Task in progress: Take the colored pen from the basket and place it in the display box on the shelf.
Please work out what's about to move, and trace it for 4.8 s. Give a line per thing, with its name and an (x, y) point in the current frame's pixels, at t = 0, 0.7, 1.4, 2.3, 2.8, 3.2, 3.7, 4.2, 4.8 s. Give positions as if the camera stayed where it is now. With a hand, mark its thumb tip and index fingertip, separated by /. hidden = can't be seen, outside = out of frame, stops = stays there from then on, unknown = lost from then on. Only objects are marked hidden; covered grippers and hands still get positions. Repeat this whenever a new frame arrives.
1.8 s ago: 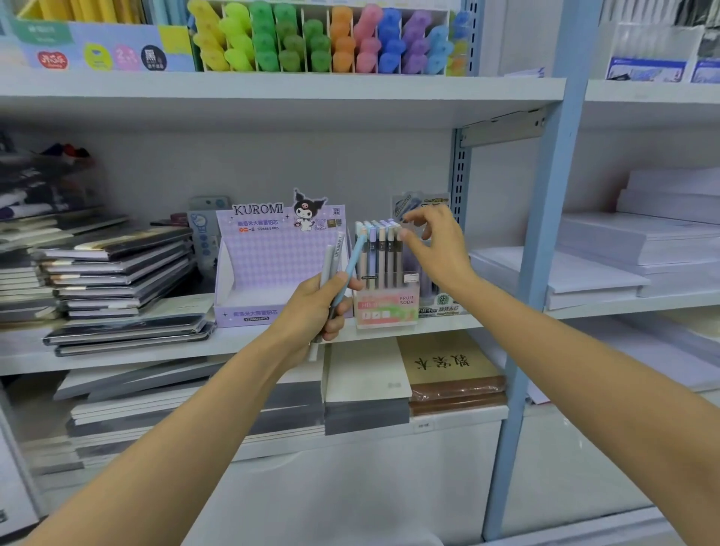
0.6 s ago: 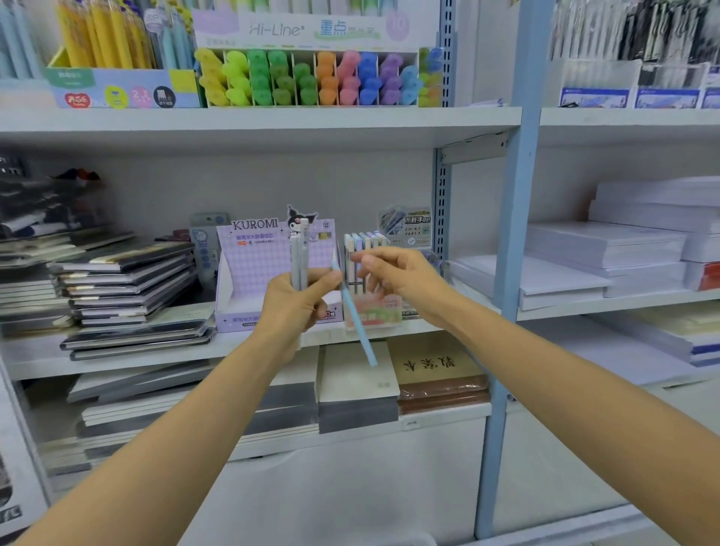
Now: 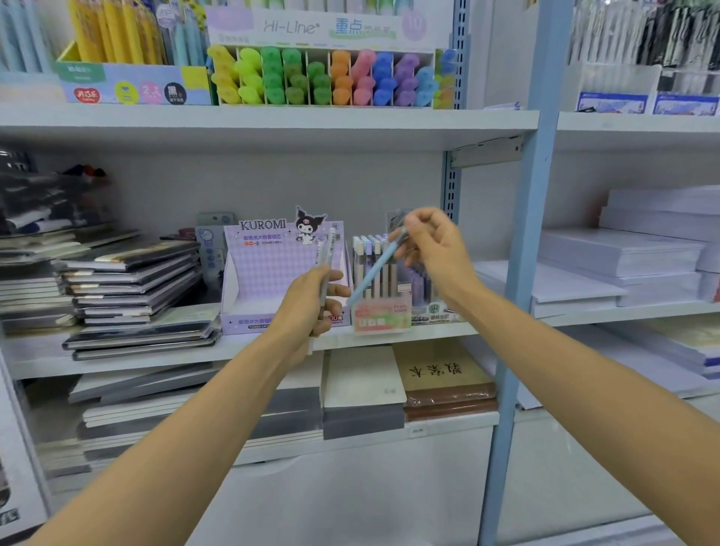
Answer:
light blue pen: (375, 268) (371, 265) (361, 274) hidden hidden hidden hidden hidden hidden
gray pen: (330, 270) (318, 271) (340, 272) (339, 262) (361, 314) (389, 251) (378, 266) (375, 272) hidden
gray pen: (321, 281) (311, 280) (329, 285) (282, 275) (322, 275) (325, 283) (320, 281) (335, 292) (349, 271)
left hand: (327, 270)/(343, 278) (320, 274)/(335, 286) (338, 283)/(354, 294) (321, 264)/(320, 257) (358, 280)/(361, 275) (333, 289)/(348, 277) (323, 297)/(336, 293) (341, 296)/(355, 298) (338, 266)/(341, 266)
right hand: (407, 220)/(403, 225) (376, 238)/(377, 242) (360, 229)/(355, 225) (386, 266)/(385, 263) (370, 253)/(360, 244) (414, 207)/(406, 210) (386, 237)/(380, 243) (375, 234)/(371, 231) (385, 288)/(381, 281)

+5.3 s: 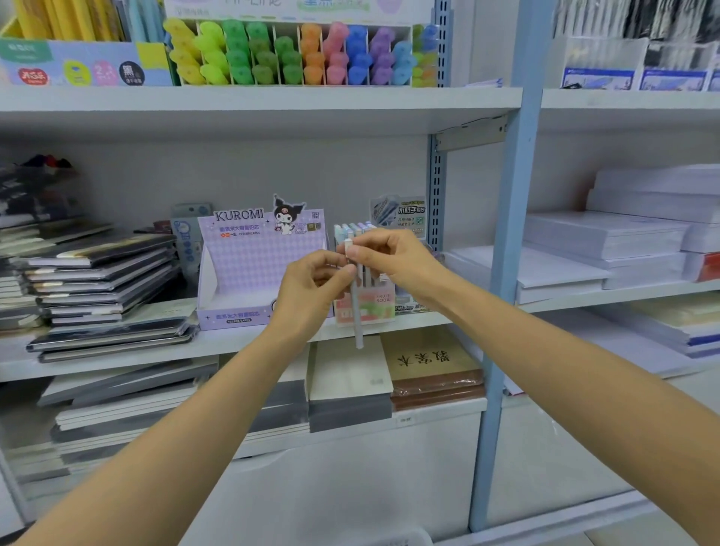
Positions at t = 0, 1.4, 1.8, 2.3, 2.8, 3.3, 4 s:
left hand: (351, 266)/(352, 266) (320, 343)/(330, 303) outside/(309, 533) outside outside outside outside
right hand: (348, 252)/(338, 250) (355, 269)/(349, 259) (327, 490)/(328, 500) outside outside outside outside

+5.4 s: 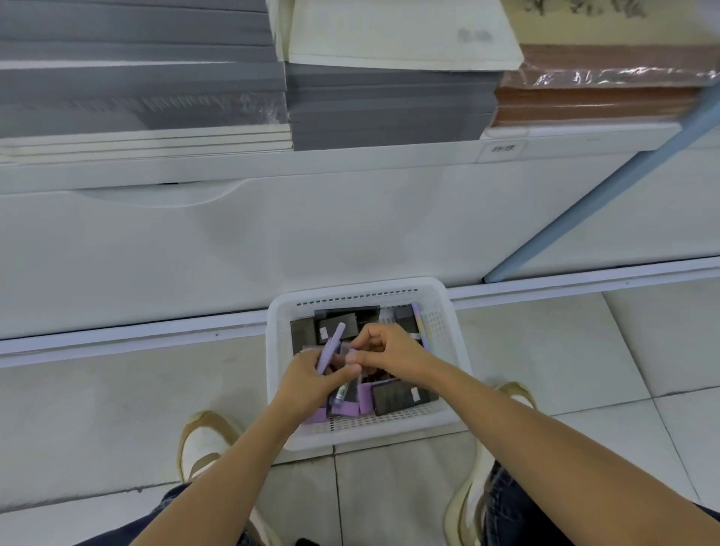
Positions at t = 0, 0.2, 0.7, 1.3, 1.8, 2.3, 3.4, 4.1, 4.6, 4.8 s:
mint green pen: hidden hidden hidden hidden hidden hidden (433, 394) (433, 394) (424, 401) (415, 381)
purple and yellow pen: (421, 326) (421, 326) (424, 329) (400, 337) (398, 340) (376, 343) (389, 350) (370, 361) stops
lavender pen: (331, 348) (351, 343) (349, 340) (343, 342) (340, 342) (341, 332) (367, 331) (349, 341) stops
purple pencil lead tube: hidden (356, 352) (356, 347) (350, 350) (347, 349) (348, 338) (373, 336) (355, 345) (356, 348) (354, 353)
purple pencil lead tube: (343, 381) (380, 375) (385, 342) (368, 338) (358, 337) (365, 328) (405, 311) (368, 330) (353, 339) (351, 344)
left hand: (360, 364)/(350, 369) (383, 365)/(370, 366) (372, 349)/(366, 359) (371, 355)/(361, 357) (367, 353)/(358, 357) (370, 336)/(361, 346) (390, 339)/(390, 345) (379, 354)/(369, 359) (377, 358)/(367, 363) (373, 358)/(369, 364)
right hand: (346, 354)/(351, 352) (371, 354)/(373, 352) (409, 346)/(429, 340) (409, 347)/(421, 332) (406, 352)/(416, 349) (375, 343)/(372, 355) (437, 313)/(426, 294) (417, 338)/(410, 320) (411, 364)/(407, 339) (406, 378)/(411, 355)

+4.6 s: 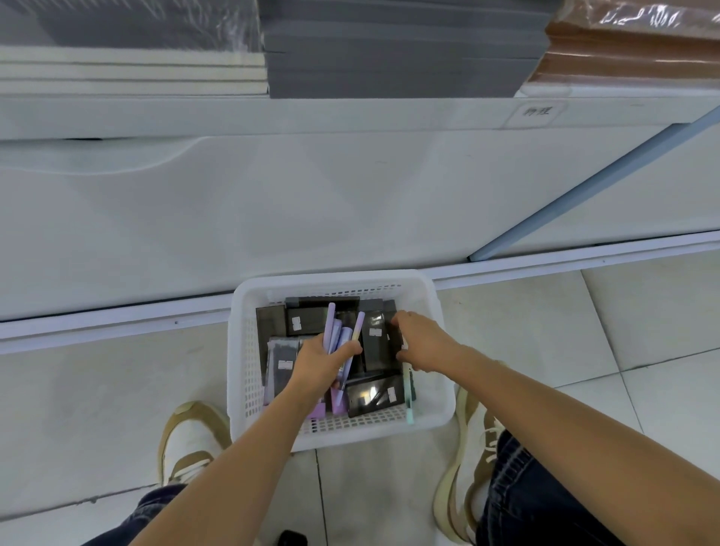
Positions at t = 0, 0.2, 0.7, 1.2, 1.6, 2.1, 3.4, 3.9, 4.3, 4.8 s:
mint green pen: (407, 385) (397, 365) (377, 335) (409, 286) hidden hidden hidden hidden hidden hidden
purple and yellow pen: (351, 351) (349, 354) (335, 353) (338, 308) (476, 132) hidden hidden hidden hidden hidden
lavender pen: (328, 330) (328, 334) (307, 330) (298, 280) hidden hidden hidden hidden hidden hidden
purple pencil lead tube: (336, 335) (335, 341) (316, 337) (309, 288) hidden hidden hidden hidden hidden hidden
purple pencil lead tube: (344, 342) (343, 346) (327, 342) (326, 293) outside hidden hidden hidden hidden hidden
left hand: (360, 345)/(349, 350) (356, 346)/(351, 352) (342, 341)/(337, 351) (348, 294)/(341, 309) unknown
right hand: (396, 351)/(391, 323) (391, 366)/(396, 341) (375, 342)/(376, 329) (408, 300)/(405, 285) unknown

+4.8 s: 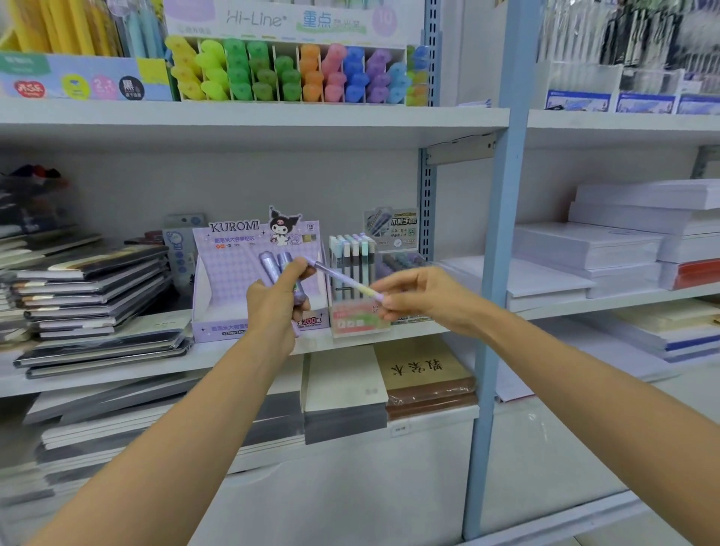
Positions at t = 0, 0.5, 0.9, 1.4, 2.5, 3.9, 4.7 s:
purple and yellow pen: (351, 283) (354, 276) (387, 232) (380, 261) (378, 262) hidden hidden
lavender pen: (312, 269) (313, 269) (307, 256) (310, 267) (316, 270) (333, 252) (358, 231)
purple pencil lead tube: (271, 270) (321, 267) (316, 266) (318, 277) (321, 283) (288, 261) (284, 263)
purple pencil lead tube: (290, 276) (335, 275) (329, 277) (327, 292) (330, 297) (305, 267) (297, 269)
left hand: (306, 260)/(295, 273) (354, 265)/(341, 276) (342, 267)/(341, 276) (341, 279)/(338, 288) (346, 286)/(340, 296) (328, 251)/(322, 260) (312, 257)/(322, 267)
right hand: (382, 303)/(371, 290) (374, 264)/(370, 260) (408, 198)/(407, 195) (386, 234)/(383, 233) (381, 235)/(379, 231) (360, 295)/(366, 287) (381, 187)/(376, 187)

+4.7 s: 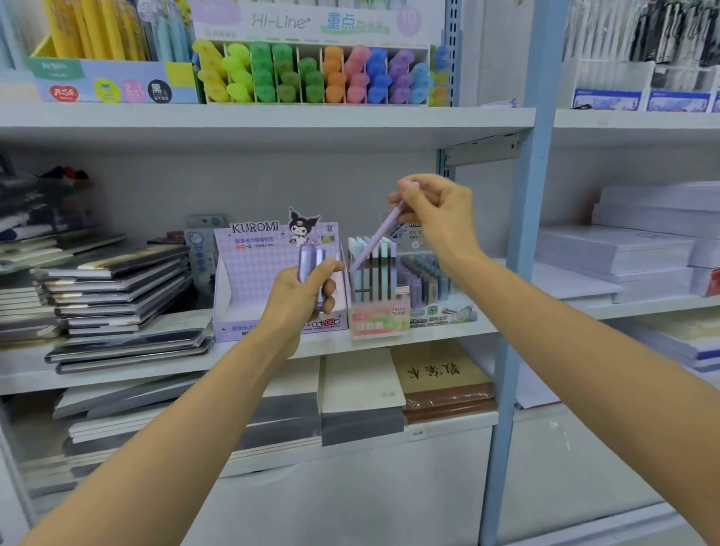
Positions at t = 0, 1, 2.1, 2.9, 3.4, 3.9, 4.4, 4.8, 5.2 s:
lavender pen: (379, 233) (359, 274) hidden hidden hidden hidden hidden hidden hidden
purple pencil lead tube: (306, 265) (318, 287) (333, 291) (403, 288) (424, 283) (424, 276) (419, 283) stops
purple pencil lead tube: (318, 270) (331, 294) (352, 289) (431, 290) (466, 269) (457, 288) (462, 273) (458, 280) (458, 285)
left hand: (333, 258)/(343, 269) (341, 284)/(346, 284) (357, 291)/(356, 293) (423, 285)/(418, 280) (443, 276)/(445, 279) (445, 263)/(443, 280) (427, 281)/(425, 268) (432, 288)/(423, 272) (435, 293)/(424, 276)
right hand: (404, 188)/(398, 188) (353, 250)/(363, 245) (357, 273)/(352, 263) (428, 322)/(443, 308) (487, 261)/(478, 253) (457, 290)/(448, 269) (461, 268)/(464, 255) (459, 276)/(456, 259) (459, 275)/(456, 266)

